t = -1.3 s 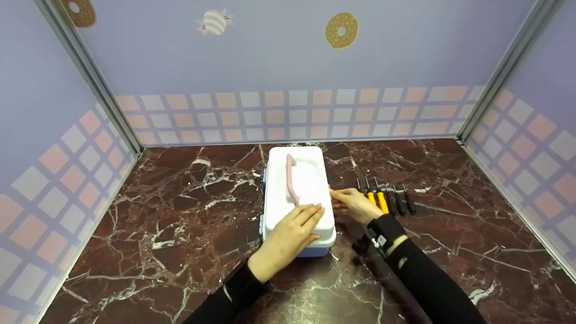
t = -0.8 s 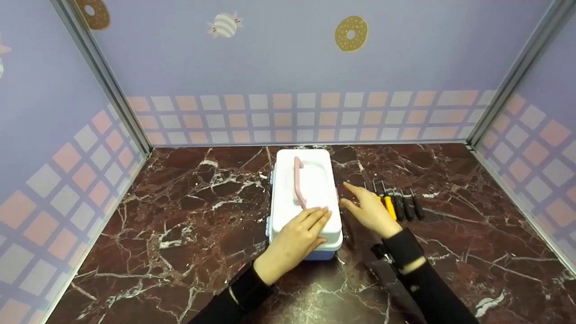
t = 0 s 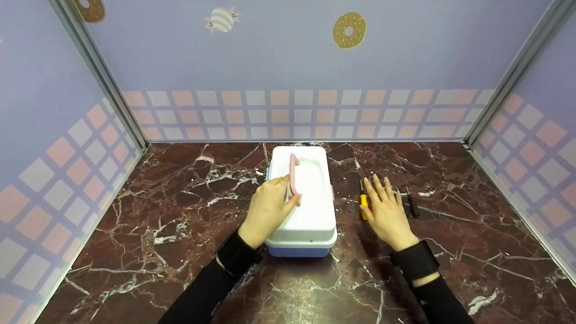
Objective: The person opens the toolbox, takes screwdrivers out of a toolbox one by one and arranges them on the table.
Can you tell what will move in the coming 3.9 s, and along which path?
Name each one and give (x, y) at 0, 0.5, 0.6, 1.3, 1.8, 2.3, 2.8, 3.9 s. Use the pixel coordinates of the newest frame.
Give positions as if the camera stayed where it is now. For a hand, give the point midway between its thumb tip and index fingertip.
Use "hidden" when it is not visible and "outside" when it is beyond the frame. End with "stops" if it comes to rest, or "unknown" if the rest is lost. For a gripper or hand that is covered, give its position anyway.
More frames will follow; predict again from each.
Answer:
white and blue toolbox with pink handle: (301, 199) (290, 196) (284, 196) (254, 184) (243, 173) (239, 169) stops
left hand: (293, 185) (279, 183) (272, 180) (227, 166) (217, 148) (217, 142) (219, 136) (249, 152)

